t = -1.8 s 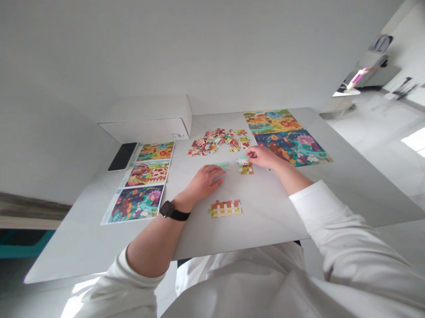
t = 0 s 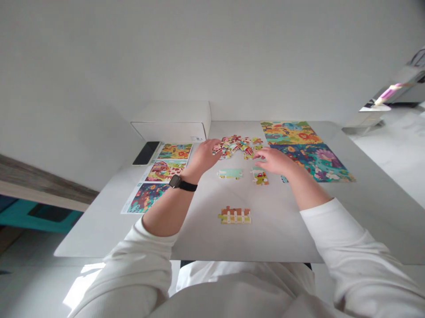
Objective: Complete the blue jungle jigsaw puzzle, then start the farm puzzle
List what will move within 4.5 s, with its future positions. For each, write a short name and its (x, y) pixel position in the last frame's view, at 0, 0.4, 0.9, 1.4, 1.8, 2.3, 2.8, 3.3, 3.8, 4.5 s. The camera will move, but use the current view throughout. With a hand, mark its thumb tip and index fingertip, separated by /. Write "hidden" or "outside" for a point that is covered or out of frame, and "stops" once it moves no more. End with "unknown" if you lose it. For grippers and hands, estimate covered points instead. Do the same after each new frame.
pale blue puzzle piece with red stripe: hidden hidden hidden (237, 141) (227, 146) (205, 169) (205, 173) stops
left hand: (220, 152)/(222, 144) (234, 151)/(236, 144) (234, 150)/(236, 142) (239, 145)/(240, 136) (226, 153)/(229, 140) (204, 174)/(208, 163) (205, 175)/(209, 165) (205, 174)/(211, 167) (202, 161)/(200, 168) (208, 150)/(212, 144)
right hand: (255, 164)/(253, 160) (254, 154)/(251, 155) (249, 160)/(248, 161) (248, 160)/(245, 162) (250, 162)/(246, 162) (240, 176)/(236, 173) (237, 183)/(231, 178) (238, 183)/(232, 178) (243, 170)/(239, 160) (245, 158)/(245, 153)

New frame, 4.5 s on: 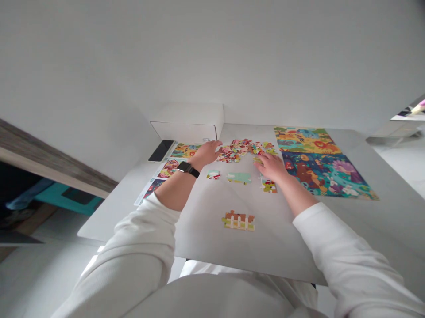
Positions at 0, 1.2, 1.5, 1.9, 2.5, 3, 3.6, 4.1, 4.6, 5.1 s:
brown and pink corner puzzle piece: hidden (205, 182) (200, 205) (206, 218) stops
yellow-green and peach puzzle piece: hidden hidden hidden hidden hidden hidden hidden hidden (222, 145) (223, 166)
left hand: (218, 152)/(222, 146) (205, 188)/(210, 171) (201, 211)/(201, 194) (204, 224)/(210, 206) (203, 222)/(211, 211) (196, 204)/(201, 195) (215, 159)/(216, 152) (225, 151)/(225, 143) (222, 144)/(219, 143) (219, 169)/(213, 169)
right hand: (254, 163)/(255, 157) (259, 168)/(252, 160) (244, 215)/(237, 208) (245, 225)/(236, 222) (246, 227)/(238, 225) (256, 206)/(250, 200) (272, 161)/(273, 161) (278, 148)/(280, 151) (278, 150)/(280, 154) (265, 162)/(265, 163)

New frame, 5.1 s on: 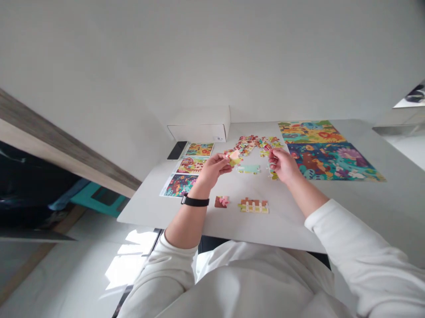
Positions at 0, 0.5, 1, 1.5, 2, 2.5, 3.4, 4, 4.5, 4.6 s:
yellow-green and peach puzzle piece: (234, 156) (244, 164) (246, 168) (248, 171) (247, 168) (247, 171) (246, 170) (245, 174) (227, 170) (223, 172)
left hand: (231, 159)/(225, 160) (243, 168)/(237, 169) (249, 176)/(243, 176) (248, 174)/(240, 175) (247, 174)/(240, 175) (243, 168)/(239, 171) (248, 175)/(241, 174) (244, 173)/(239, 174) (226, 170)/(222, 170) (222, 171)/(218, 171)
right hand: (271, 151)/(272, 152) (250, 167)/(251, 168) (248, 170)/(250, 169) (250, 167)/(250, 164) (251, 166)/(252, 166) (250, 167)/(250, 168) (249, 170)/(252, 170) (248, 173)/(249, 174) stops

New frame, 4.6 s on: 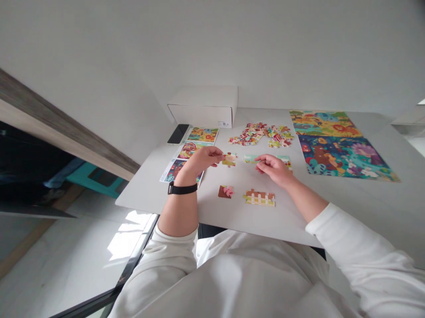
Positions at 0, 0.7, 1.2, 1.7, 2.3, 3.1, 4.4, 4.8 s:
yellow-green and peach puzzle piece: (228, 160) (227, 175) (228, 179) stops
left hand: (227, 159)/(223, 159) (224, 176)/(223, 172) (224, 181)/(223, 177) (224, 180)/(223, 175) (229, 186)/(227, 177) (224, 189)/(226, 178) (219, 157)/(220, 160) (219, 147)/(219, 144)
right hand: (256, 164)/(254, 162) (254, 166)/(253, 165) (253, 167)/(253, 166) (253, 167)/(253, 167) (253, 168)/(251, 168) (240, 200)/(229, 196) (238, 207)/(229, 197) (263, 154)/(259, 147)

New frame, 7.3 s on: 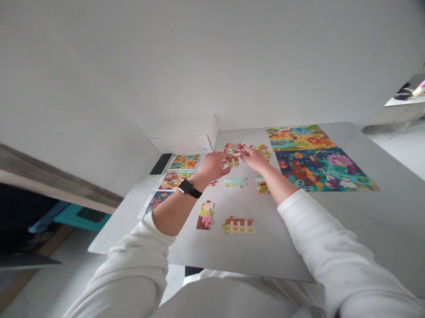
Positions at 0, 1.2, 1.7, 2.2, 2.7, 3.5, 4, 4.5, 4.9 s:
fence-pattern puzzle piece: (232, 162) (253, 199) (258, 211) (262, 225) (262, 225) (262, 225) (262, 224) (270, 227) (270, 227)
left hand: (228, 168)/(229, 161) (244, 197)/(248, 193) (245, 205)/(249, 197) (248, 218)/(247, 215) (251, 221)/(247, 215) (259, 222)/(254, 217) (259, 221)/(256, 217) (249, 205)/(250, 206) (250, 204)/(249, 203)
right hand: (241, 155)/(238, 155) (259, 203)/(253, 199) (264, 217)/(258, 212) (269, 229)/(261, 226) (269, 231)/(262, 227) (271, 227)/(268, 228) (273, 224)/(269, 225) (294, 170)/(285, 171) (269, 171)/(268, 169)

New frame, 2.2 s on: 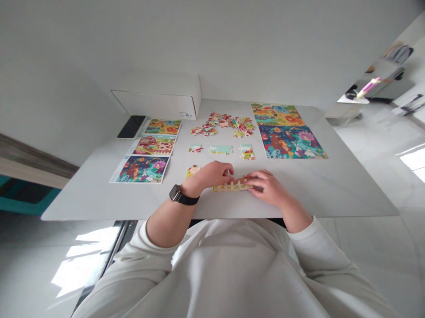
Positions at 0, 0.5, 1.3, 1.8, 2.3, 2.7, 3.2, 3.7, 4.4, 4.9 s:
left hand: (232, 179)/(232, 177) (235, 182)/(231, 178) (241, 183)/(237, 179) (241, 182)/(238, 179) (233, 169)/(234, 170) (235, 167)/(234, 167) (196, 134)/(197, 133) (206, 136)/(209, 130) (208, 134)/(203, 127) (207, 133)/(207, 121)
right hand: (249, 187)/(243, 185) (249, 189)/(244, 187) (251, 186)/(249, 187) (253, 182)/(250, 184) (277, 133)/(269, 135) (255, 136)/(253, 136) (239, 141)/(235, 141) (233, 125)/(231, 128) (227, 129)/(226, 132) (227, 130)/(227, 131)

